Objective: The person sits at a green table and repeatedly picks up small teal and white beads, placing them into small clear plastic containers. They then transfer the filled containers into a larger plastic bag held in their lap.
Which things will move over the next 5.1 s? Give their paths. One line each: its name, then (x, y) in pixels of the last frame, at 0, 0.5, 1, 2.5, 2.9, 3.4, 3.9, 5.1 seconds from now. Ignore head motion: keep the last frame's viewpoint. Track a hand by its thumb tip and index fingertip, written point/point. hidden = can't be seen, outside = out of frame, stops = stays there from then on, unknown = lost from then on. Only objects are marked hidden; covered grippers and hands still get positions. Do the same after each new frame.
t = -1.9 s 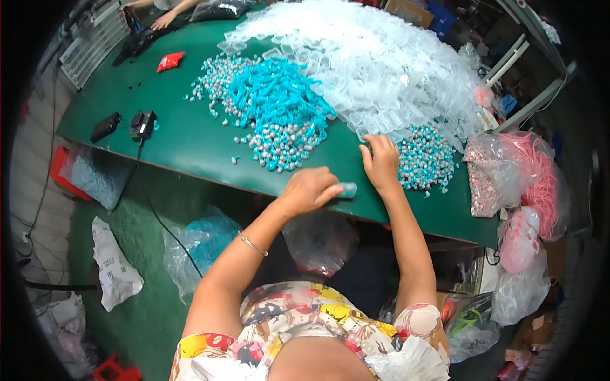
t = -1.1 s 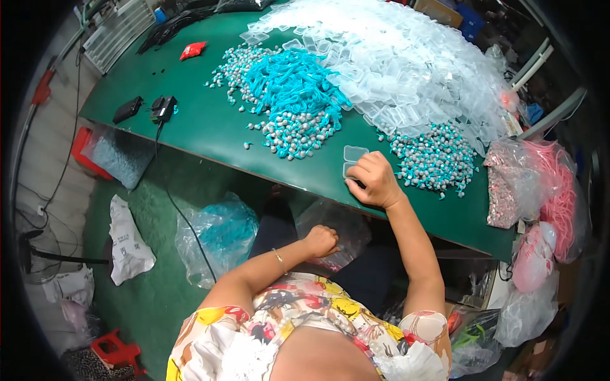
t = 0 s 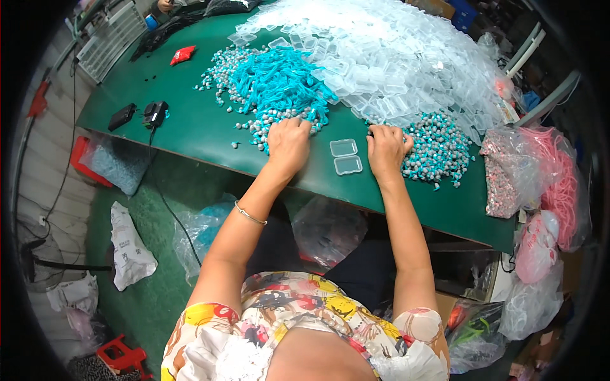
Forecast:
small clear plastic container: (346, 156) (344, 155) (344, 157) (349, 155) (352, 155) (351, 154) (351, 153) (359, 154)
bundled teal cord: hidden hidden hidden (328, 105) (359, 139) (349, 164) (352, 163) (359, 162)
teal and white bead: hidden hidden (346, 163) hidden (358, 163) hidden hidden hidden
left hand: (304, 133)/(305, 131) (333, 155)/(334, 150) (332, 163)/(332, 157) (351, 172)/(345, 155) (348, 172)/(346, 153) (346, 172)/(345, 155) stops
right hand: (368, 137)/(370, 129) (368, 136)/(368, 130) (356, 152)/(354, 147) (326, 115)/(330, 108) (370, 146)/(368, 137) (361, 164)/(358, 161) (364, 166)/(361, 162) (363, 148)/(364, 136)

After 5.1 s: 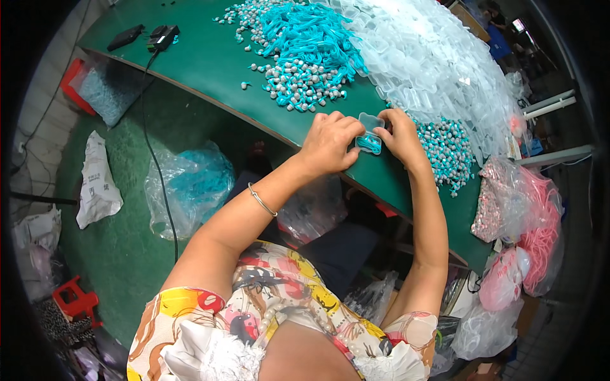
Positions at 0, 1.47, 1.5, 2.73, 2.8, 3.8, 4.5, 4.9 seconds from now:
small clear plastic container: (370, 134) (368, 146) (369, 146) (365, 146) (366, 145) hidden hidden hidden
small clear plastic container: hidden hidden hidden hidden hidden (380, 112) (359, 142) (359, 142)
left hand: (354, 148)/(360, 135) (357, 148)/(367, 127) (357, 147)/(366, 128) (355, 146)/(361, 136) (355, 146)/(361, 135) (313, 217)/(311, 209) (338, 130)/(340, 123) (339, 130)/(341, 123)
right hand: (376, 130)/(380, 118) (372, 156)/(382, 136) (372, 156)/(381, 135) (367, 154)/(371, 141) (368, 153)/(372, 140) (385, 130)/(389, 128) (396, 140)/(398, 138) (403, 130)/(403, 126)

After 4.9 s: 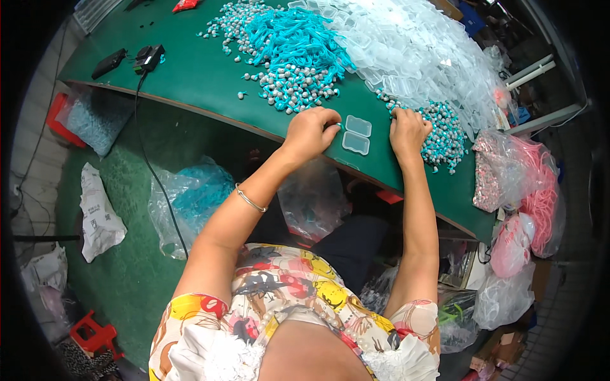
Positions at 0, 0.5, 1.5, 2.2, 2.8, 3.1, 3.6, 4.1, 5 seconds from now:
small clear plastic container: (357, 135) (358, 135) (353, 137) (356, 135) (359, 136) (359, 142) (356, 145) (352, 203) hidden
small clear plastic container: hidden hidden hidden hidden hidden hidden hidden (392, 84) (361, 135)
bundled teal cord: hidden hidden (341, 74) (353, 140) (357, 143) (357, 147) hidden hidden hidden
teal and white bead: (338, 125) (348, 141) hidden hidden hidden hidden hidden hidden hidden
left hand: (337, 127)/(337, 120) (349, 144)/(348, 138) (351, 154)/(351, 134) (350, 154)/(351, 132) (351, 154)/(352, 127) (352, 152)/(357, 121) (352, 144)/(342, 141) (348, 207)/(343, 197) (338, 92)/(338, 91)
right hand: (395, 118)/(394, 114) (372, 143)/(373, 138) (332, 76)/(340, 72) (365, 143)/(364, 138) (368, 130)/(369, 120) (371, 142)/(375, 134) (354, 152)/(356, 141) (393, 94)/(400, 83) (372, 119)/(372, 115)

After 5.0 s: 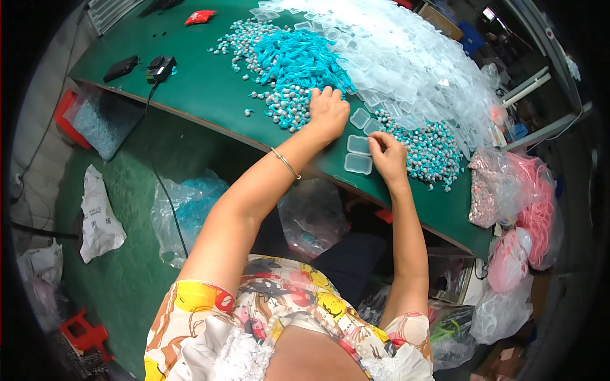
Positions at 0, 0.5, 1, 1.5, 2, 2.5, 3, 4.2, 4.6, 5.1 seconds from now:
small clear plastic container: (359, 154) (355, 157) (355, 157) (355, 157) (357, 160) (356, 160) (355, 159) (356, 166) (357, 170) (359, 174)
bundled teal cord: hidden hidden hidden hidden (348, 89) (362, 107) (356, 162) (353, 169) hidden hidden
teal and white bead: hidden (395, 162) (364, 166) (358, 169) hidden hidden hidden hidden hidden hidden
left hand: (339, 113)/(339, 111) (334, 147)/(330, 143) (348, 164)/(346, 157) (352, 173)/(350, 156) (352, 178)/(352, 155) (353, 178)/(353, 156) (349, 179)/(349, 156) (349, 178)/(346, 162) (353, 174)/(351, 160) (353, 179)/(346, 172)
right hand: (371, 139)/(370, 135) (396, 163)/(399, 157) (363, 172)/(365, 165) (363, 168)/(361, 164) (345, 94)/(351, 89) (372, 113)/(373, 110) (365, 167)/(367, 161) (367, 167)/(371, 161) (358, 180)/(363, 169) (366, 148)/(365, 146)

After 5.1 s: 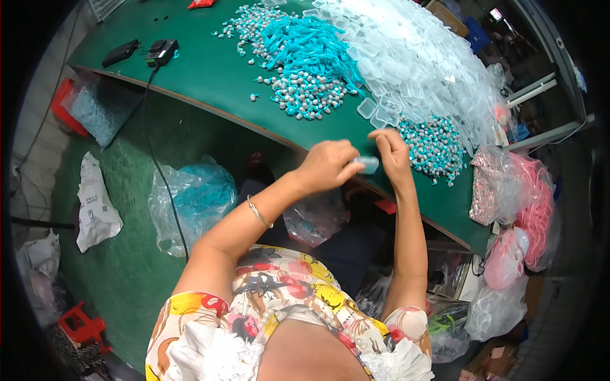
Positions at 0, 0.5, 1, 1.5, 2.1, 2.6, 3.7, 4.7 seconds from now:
small clear plastic container: (385, 115) (380, 128) (357, 147) stops
large clear plastic bag: (315, 217) (315, 217) (315, 217) (315, 217) (301, 234) (311, 229) (309, 221) (300, 200)
left hand: (359, 169)/(353, 163) (345, 212)/(345, 203) (319, 113)/(319, 112) (326, 131)/(329, 127) (329, 139)/(333, 131) (327, 140)/(337, 130) (376, 195)/(391, 192) (410, 212)/(436, 201)
right hand: (374, 139)/(372, 136) (387, 145)/(389, 142) (372, 162)/(374, 157) (329, 215)/(326, 211) (306, 225)/(305, 217) (334, 201)/(333, 196) (313, 225)/(311, 219) (374, 230)/(371, 231)

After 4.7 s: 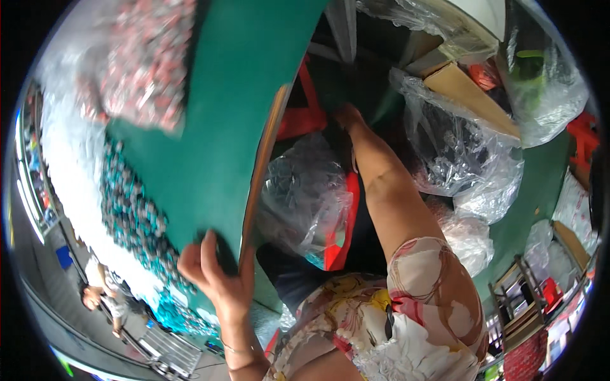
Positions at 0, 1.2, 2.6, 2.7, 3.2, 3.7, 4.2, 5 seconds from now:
large clear plastic bag: (303, 198) (303, 198) (302, 196) (311, 201) (305, 204) (319, 207) (334, 201) (329, 192)
left hand: (245, 249)/(205, 231) (228, 256)/(198, 250) (244, 248)/(211, 234) (250, 232)/(216, 214) (315, 250)/(304, 240) (287, 215)/(290, 215) (308, 218)/(304, 219) (307, 207)/(307, 205)
right hand: (328, 116)/(330, 115) (325, 130)/(329, 128) (307, 156)/(309, 150) (304, 164)/(305, 158) (311, 216)/(308, 209) (338, 231)/(330, 227) (323, 199)/(310, 186) (318, 193)/(320, 209)

